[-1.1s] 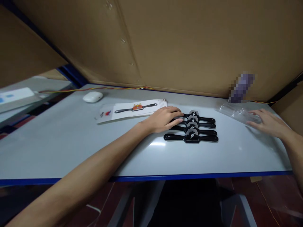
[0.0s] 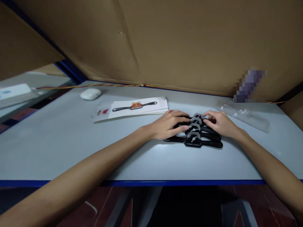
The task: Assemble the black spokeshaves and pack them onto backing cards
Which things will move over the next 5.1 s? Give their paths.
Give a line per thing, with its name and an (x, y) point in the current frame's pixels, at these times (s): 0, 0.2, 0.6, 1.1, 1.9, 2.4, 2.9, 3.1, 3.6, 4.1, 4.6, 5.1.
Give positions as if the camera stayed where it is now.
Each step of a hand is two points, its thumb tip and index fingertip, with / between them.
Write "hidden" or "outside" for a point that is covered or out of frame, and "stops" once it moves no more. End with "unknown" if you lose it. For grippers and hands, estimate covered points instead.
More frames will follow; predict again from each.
black spokeshave: (196, 120) (197, 124) (197, 125) (194, 115) (193, 110) stops
black spokeshave: (193, 141) (193, 146) (192, 150) stops
small silver thumbscrew: (196, 120) (198, 124) (198, 124) (196, 112) (195, 108) hidden hidden hidden hidden hidden (196, 109) (196, 109)
left hand: (188, 127)/(191, 123) (188, 128)/(190, 126) (187, 121)/(192, 124) (189, 117)/(190, 114) (194, 116)/(192, 110) (193, 115)/(188, 111) (194, 115)/(190, 110) stops
right hand: (203, 120)/(202, 120) (204, 123)/(201, 121) (203, 124)/(199, 119) (199, 115)/(194, 111) (194, 110)/(196, 109) (194, 111)/(196, 113) (195, 111)/(195, 113) (197, 112)/(194, 112) (196, 109)/(195, 109) (197, 110)/(193, 111) (196, 112)/(194, 110) (195, 110)/(195, 108)

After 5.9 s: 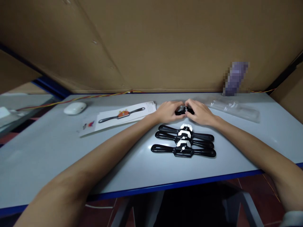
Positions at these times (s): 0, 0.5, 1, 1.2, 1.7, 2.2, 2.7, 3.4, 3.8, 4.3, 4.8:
left hand: (186, 115)/(183, 110) (186, 115)/(182, 110) (186, 115)/(182, 110) (185, 115)/(183, 110) (186, 115)/(182, 110) (184, 115)/(183, 110) (186, 113)/(180, 112) (184, 111)/(180, 110) (184, 110)/(181, 109) (183, 107)/(181, 107) (181, 103)/(180, 104)
right hand: (186, 112)/(185, 108) (184, 110)/(185, 107) (186, 108)/(186, 108) (185, 111)/(185, 108) (185, 108)/(185, 107) (187, 113)/(185, 107) (187, 111)/(183, 110) (187, 107)/(185, 107) stops

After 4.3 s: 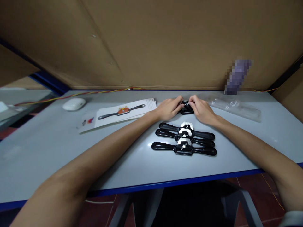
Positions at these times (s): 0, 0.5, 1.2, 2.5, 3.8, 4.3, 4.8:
steel spokeshave blade: hidden hidden hidden (185, 101) (185, 101) (187, 99) (196, 102)
small black blade cap: hidden hidden hidden (187, 107) (189, 106) (194, 108) (199, 109)
left hand: (184, 105)/(182, 105) (182, 101)/(181, 102) (184, 105)/(179, 107) (180, 101)/(182, 96) (179, 105)/(184, 106) stops
right hand: (189, 103)/(188, 104) (188, 104)/(187, 106) (189, 105)/(187, 107) (191, 104)/(189, 105) (193, 105)/(188, 105) (185, 112)/(183, 103) (197, 116)/(192, 105)

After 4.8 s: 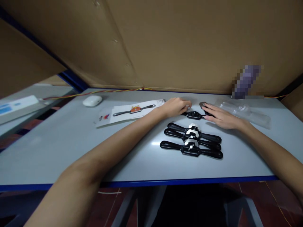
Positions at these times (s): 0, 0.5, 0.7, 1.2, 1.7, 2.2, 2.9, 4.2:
black spokeshave: (194, 115) (185, 108) (185, 108) (186, 105) stops
black spokeshave: (193, 131) (193, 131) (193, 131) (193, 131) (193, 131) (194, 131) (195, 126) (198, 125)
steel spokeshave blade: (203, 105) (207, 107) (208, 107) stops
small black blade cap: (206, 112) (210, 113) stops
small silver thumbscrew: (194, 129) (194, 129) (194, 129) (194, 129) (193, 129) (194, 128) (196, 123) (200, 123)
left hand: (185, 106)/(188, 108) (175, 99)/(177, 98) (174, 98)/(176, 96) (180, 96)/(185, 95) (173, 122)/(174, 124) (182, 128)/(177, 126) (186, 125)/(178, 125) (184, 126)/(184, 124)
right hand: (204, 118)/(198, 107) (210, 118)/(204, 108) (215, 117)/(204, 109) (218, 114)/(209, 113) (219, 111)/(215, 111) (210, 115)/(216, 120) (196, 125)/(199, 124) (200, 125)/(200, 124)

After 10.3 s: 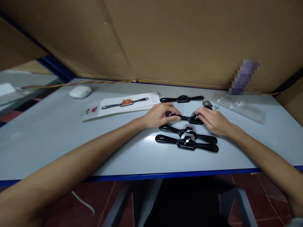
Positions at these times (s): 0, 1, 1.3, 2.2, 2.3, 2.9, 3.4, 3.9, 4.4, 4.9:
small silver thumbscrew: (196, 117) (196, 117) (196, 117) (196, 117) (196, 117) (197, 116) (196, 118) (196, 116) (219, 105) hidden
right hand: (199, 116)/(195, 117) (198, 115)/(194, 114) (196, 119)/(196, 118) (196, 120)/(194, 117) (198, 118)/(193, 117) (199, 114)/(195, 116) (199, 116)/(194, 117) (196, 117)/(194, 117) (218, 107)/(219, 108) (210, 110)/(208, 111)

